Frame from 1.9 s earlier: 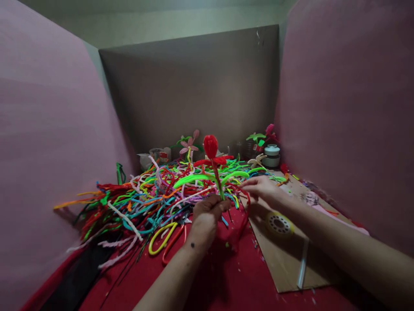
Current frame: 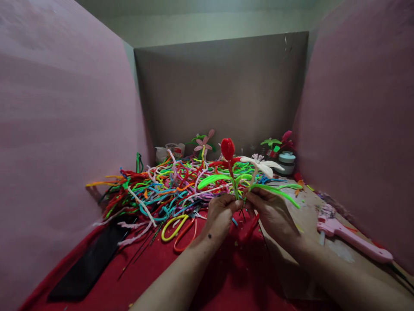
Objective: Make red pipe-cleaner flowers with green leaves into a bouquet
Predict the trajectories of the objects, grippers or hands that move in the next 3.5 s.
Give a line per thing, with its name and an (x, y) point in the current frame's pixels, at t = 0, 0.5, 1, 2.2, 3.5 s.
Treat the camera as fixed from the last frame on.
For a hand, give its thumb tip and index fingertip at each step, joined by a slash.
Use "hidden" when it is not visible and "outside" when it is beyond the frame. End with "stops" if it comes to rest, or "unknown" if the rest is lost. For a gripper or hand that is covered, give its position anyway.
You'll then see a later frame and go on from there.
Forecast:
red and white pipe-cleaner flower bouquet with green leaves: (234, 175) (241, 175) (250, 174) (255, 180) (231, 171)
yellow-green tape roll: (297, 227) (297, 227) (297, 227) (297, 227) (269, 211)
left hand: (242, 204)/(245, 207) (245, 205)/(247, 210) (246, 205)/(249, 212) (246, 206)/(246, 217) (244, 198)/(245, 196)
right hand: (244, 193)/(248, 201) (245, 197)/(248, 206) (245, 200)/(235, 195) (245, 202)/(238, 207) (265, 205)/(256, 194)

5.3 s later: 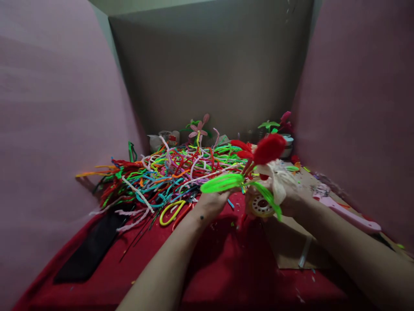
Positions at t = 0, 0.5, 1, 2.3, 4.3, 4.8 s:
red and white pipe-cleaner flower bouquet with green leaves: (252, 170) (222, 154) (237, 159) (259, 157) stops
left hand: (241, 187)/(242, 189) (233, 178)/(234, 180) (245, 188)/(244, 195) (249, 190)/(250, 199) (244, 193)/(248, 196) (240, 192)/(246, 199)
right hand: (254, 183)/(249, 199) (251, 191)/(248, 196) (245, 190)/(244, 201) (247, 182)/(242, 183) (244, 180)/(237, 176) (243, 189)/(236, 188)

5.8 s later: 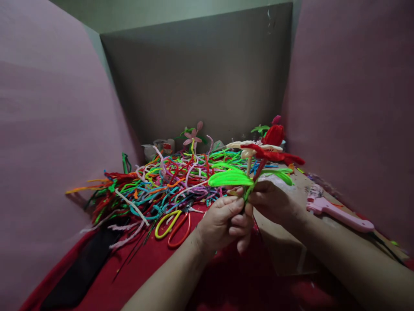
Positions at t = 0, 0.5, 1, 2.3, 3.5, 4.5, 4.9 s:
red and white pipe-cleaner flower bouquet with green leaves: (256, 167) (251, 168) (246, 163) (251, 162) (251, 165) stops
left hand: (245, 201)/(245, 218) (241, 201)/(240, 204) (236, 195)/(239, 205) (249, 203)/(243, 200) (243, 199)/(244, 209) (243, 198)/(245, 212) (250, 203)/(250, 215)
right hand: (249, 198)/(244, 194) (240, 190)/(233, 191) (240, 194)/(232, 187) (241, 188)/(232, 189) (243, 190)/(233, 188) unknown

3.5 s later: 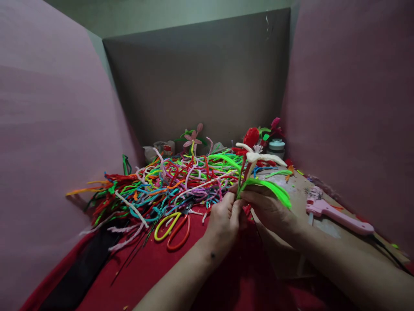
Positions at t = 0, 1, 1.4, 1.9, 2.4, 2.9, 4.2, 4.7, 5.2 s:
red and white pipe-cleaner flower bouquet with green leaves: (250, 167) (250, 168) (251, 169) (254, 174) (253, 170) (245, 165) (250, 173) stops
left hand: (242, 201)/(243, 211) (242, 199)/(244, 213) (248, 205)/(249, 217) (246, 218)/(249, 234) (245, 201)/(246, 216) (240, 197)/(242, 209) (239, 202)/(240, 213) (241, 196)/(245, 208) (239, 198)/(244, 212)

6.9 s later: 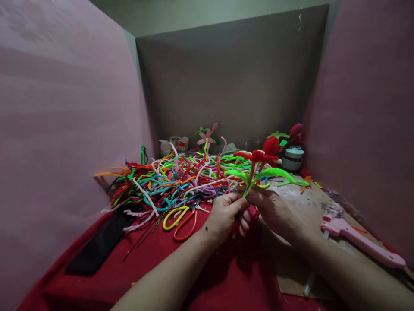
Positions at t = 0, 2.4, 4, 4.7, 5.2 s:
red and white pipe-cleaner flower bouquet with green leaves: (256, 170) (260, 170) (259, 172) (258, 173) (267, 179)
left hand: (250, 199)/(248, 208) (248, 198)/(249, 210) (247, 207)/(248, 209) (249, 203)/(252, 216) (253, 211)/(259, 224)

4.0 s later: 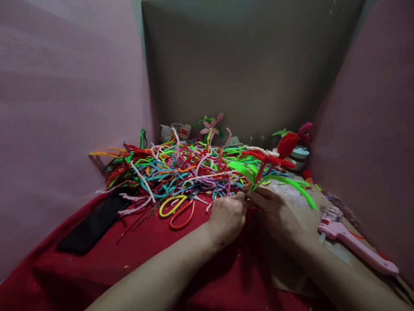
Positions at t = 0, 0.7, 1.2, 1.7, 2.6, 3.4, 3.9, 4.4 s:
red and white pipe-cleaner flower bouquet with green leaves: (265, 168) (266, 169) (276, 176) (271, 170) (244, 177) (246, 170) (240, 175) (265, 179)
left hand: (248, 202)/(248, 204) (252, 199)/(254, 212) (257, 208)/(262, 222) (254, 202)/(252, 212) (246, 190)/(249, 181) (248, 191)/(243, 196) (247, 193)/(241, 208) (265, 201)/(252, 210)

